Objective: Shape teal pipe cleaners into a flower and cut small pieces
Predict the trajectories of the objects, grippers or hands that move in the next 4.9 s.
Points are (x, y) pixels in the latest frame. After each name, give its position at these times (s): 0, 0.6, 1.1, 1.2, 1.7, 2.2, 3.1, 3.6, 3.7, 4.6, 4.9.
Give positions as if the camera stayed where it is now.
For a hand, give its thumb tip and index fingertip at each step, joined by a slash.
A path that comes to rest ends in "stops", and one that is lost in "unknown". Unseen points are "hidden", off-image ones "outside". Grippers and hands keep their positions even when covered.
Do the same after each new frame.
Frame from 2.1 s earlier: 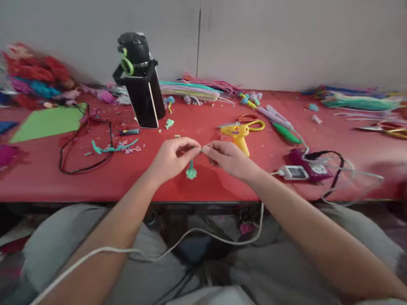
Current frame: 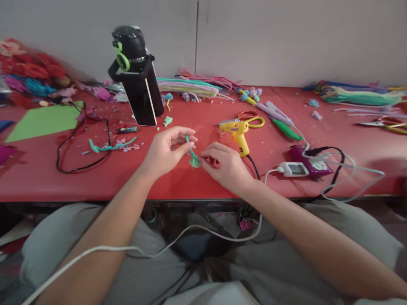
teal pipe cleaner flower: (194, 160) (194, 158) (197, 158) (197, 159) (197, 157) (195, 152) (188, 149) (183, 149) stops
yellow hot glue gun: (237, 130) (237, 130) (237, 130) (237, 130) (237, 130) (237, 130) (237, 130) (220, 152) stops
left hand: (196, 145)/(195, 135) (196, 144)/(194, 134) (198, 145)/(196, 134) (199, 146)/(197, 135) (200, 147)/(199, 136) (195, 145)/(195, 128) (183, 136)/(182, 114) (178, 135)/(178, 115) stops
right hand: (201, 158)/(198, 162) (204, 159)/(198, 162) (198, 155)/(209, 157) (198, 155)/(210, 157) (199, 156)/(210, 158) (201, 154)/(204, 157) (225, 138)/(234, 144) (207, 161)/(209, 162) (207, 160)/(210, 161) (206, 161)/(205, 159) (205, 160)/(205, 160)

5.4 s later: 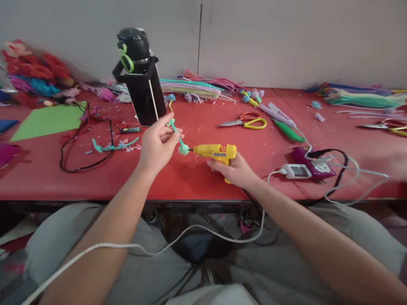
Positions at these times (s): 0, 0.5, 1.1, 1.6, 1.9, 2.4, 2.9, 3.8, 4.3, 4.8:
teal pipe cleaner flower: (183, 148) (166, 142) (156, 144) (156, 144) (157, 145) (170, 149) (201, 163) (205, 169) (201, 161) (200, 162)
yellow hot glue gun: (221, 153) (238, 133) stops
small mint pipe cleaner piece: hidden hidden hidden hidden hidden (176, 122) (204, 143) (208, 150) (209, 151) (203, 158)
left hand: (180, 133)/(176, 114) (160, 126)/(155, 105) (148, 131)/(146, 108) (147, 131)/(147, 109) (148, 133)/(147, 111) (165, 135)/(165, 117) (201, 146)/(202, 129) (209, 152)/(207, 138) (201, 144)/(199, 134) (199, 142)/(197, 125)
right hand: (208, 162)/(205, 159) (236, 127)/(246, 122) (163, 126)/(166, 125) (173, 123)/(170, 124) (167, 126)/(166, 127) (177, 126)/(176, 124) (208, 144)/(207, 144) (211, 151)/(210, 154) (214, 151)/(212, 154) (212, 156)/(209, 159)

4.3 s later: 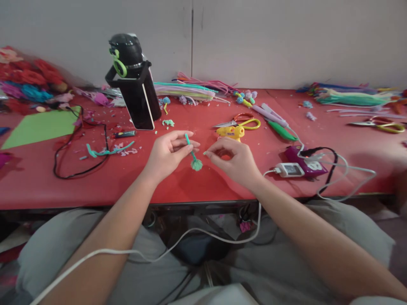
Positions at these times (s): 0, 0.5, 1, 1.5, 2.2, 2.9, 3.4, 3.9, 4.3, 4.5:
small mint pipe cleaner piece: (203, 153) (198, 160) (196, 161) (196, 161) hidden hidden hidden hidden hidden hidden
left hand: (196, 147)/(193, 137) (194, 145)/(191, 128) (194, 146)/(194, 130) (193, 144)/(191, 130) (193, 143)/(189, 129) (192, 142)/(188, 129) (189, 140)/(186, 125) (195, 144)/(192, 129) (196, 145)/(194, 130) (199, 145)/(194, 131)
right hand: (208, 153)/(207, 156) (206, 158)/(204, 161) (201, 161)/(199, 163) (202, 163)/(198, 166) (203, 158)/(204, 163) (204, 159)/(202, 164) (205, 156)/(204, 160) (200, 156)/(214, 161) stops

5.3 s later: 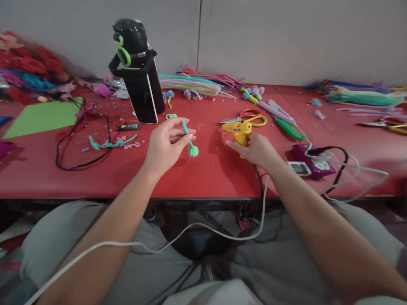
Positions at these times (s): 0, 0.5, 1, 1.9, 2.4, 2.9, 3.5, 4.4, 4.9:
teal pipe cleaner flower: (193, 150) (184, 148) (184, 148) (170, 139) (166, 142) (168, 142) (201, 164) (201, 157) (200, 157)
yellow hot glue gun: (240, 130) (222, 149) (220, 151) (229, 133) (230, 129) stops
small mint pipe cleaner piece: hidden hidden hidden (175, 131) (175, 131) (187, 136) (205, 143) (205, 149) (204, 153)
left hand: (194, 137)/(190, 125) (184, 132)/(183, 126) (184, 131)/(181, 122) (169, 120)/(164, 114) (165, 124)/(160, 114) (165, 125)/(164, 113) (205, 146)/(205, 145) (202, 142)/(201, 134) (201, 143)/(200, 133)
right hand: (228, 143)/(246, 145) (211, 159)/(212, 162) (209, 160)/(211, 164) (220, 144)/(229, 148) (194, 120)/(190, 119) unknown

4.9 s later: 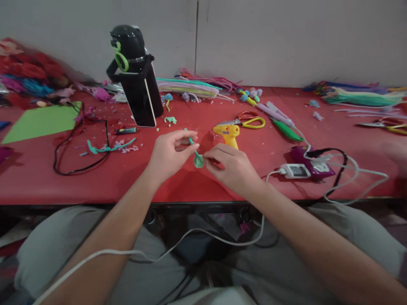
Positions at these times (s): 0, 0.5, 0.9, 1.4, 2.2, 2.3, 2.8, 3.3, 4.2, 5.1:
teal pipe cleaner flower: (198, 160) (197, 159) (196, 157) (197, 157) (195, 156) (198, 153) (198, 157) (200, 159) (179, 153) (178, 151)
yellow hot glue gun: (229, 133) (229, 133) (229, 133) (229, 133) (229, 133) (229, 133) (229, 133) (229, 133) (228, 133) (210, 149)
left hand: (199, 147)/(198, 136) (198, 146)/(197, 135) (196, 144)/(194, 134) (196, 145)/(195, 135) (193, 143)/(191, 134) (193, 141)/(191, 132) (196, 144)/(195, 135) (199, 147)/(198, 138) (178, 139)/(179, 123) (175, 137)/(175, 121)
right hand: (206, 158)/(203, 164) (205, 162)/(199, 164) (205, 162)/(199, 165) (207, 154)/(207, 159) (204, 161)/(200, 165) (206, 155)/(205, 159) (199, 156)/(214, 159) (198, 158)/(216, 160) (220, 149)/(235, 152) (202, 160)/(208, 170)

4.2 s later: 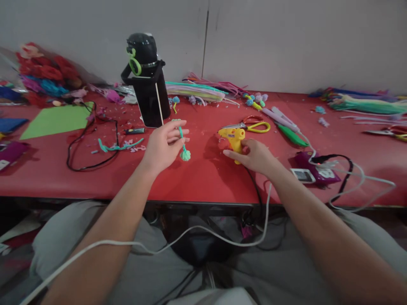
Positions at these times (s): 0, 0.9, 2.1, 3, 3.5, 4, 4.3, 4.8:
teal pipe cleaner flower: (186, 153) (184, 152) (181, 147) (169, 146) (176, 151) (190, 158) (192, 160) (199, 167)
yellow hot glue gun: (234, 136) (217, 151) (215, 151) (237, 136) stops
small mint pipe cleaner piece: hidden hidden (183, 139) (182, 141) (200, 146) (210, 156) (211, 156) (202, 161)
left hand: (185, 140)/(187, 125) (183, 138)/(183, 122) (176, 134)/(173, 118) (164, 132)/(162, 114) (175, 136)/(172, 119) (189, 143)/(187, 128) (191, 145)/(188, 130) (199, 152)/(197, 136)
right hand: (225, 151)/(240, 154) (208, 161)/(213, 171) (208, 163)/(214, 171) (186, 140)/(182, 140) (201, 148)/(197, 149) (214, 158)/(211, 159) (210, 158)/(211, 158) (205, 159)/(206, 161)

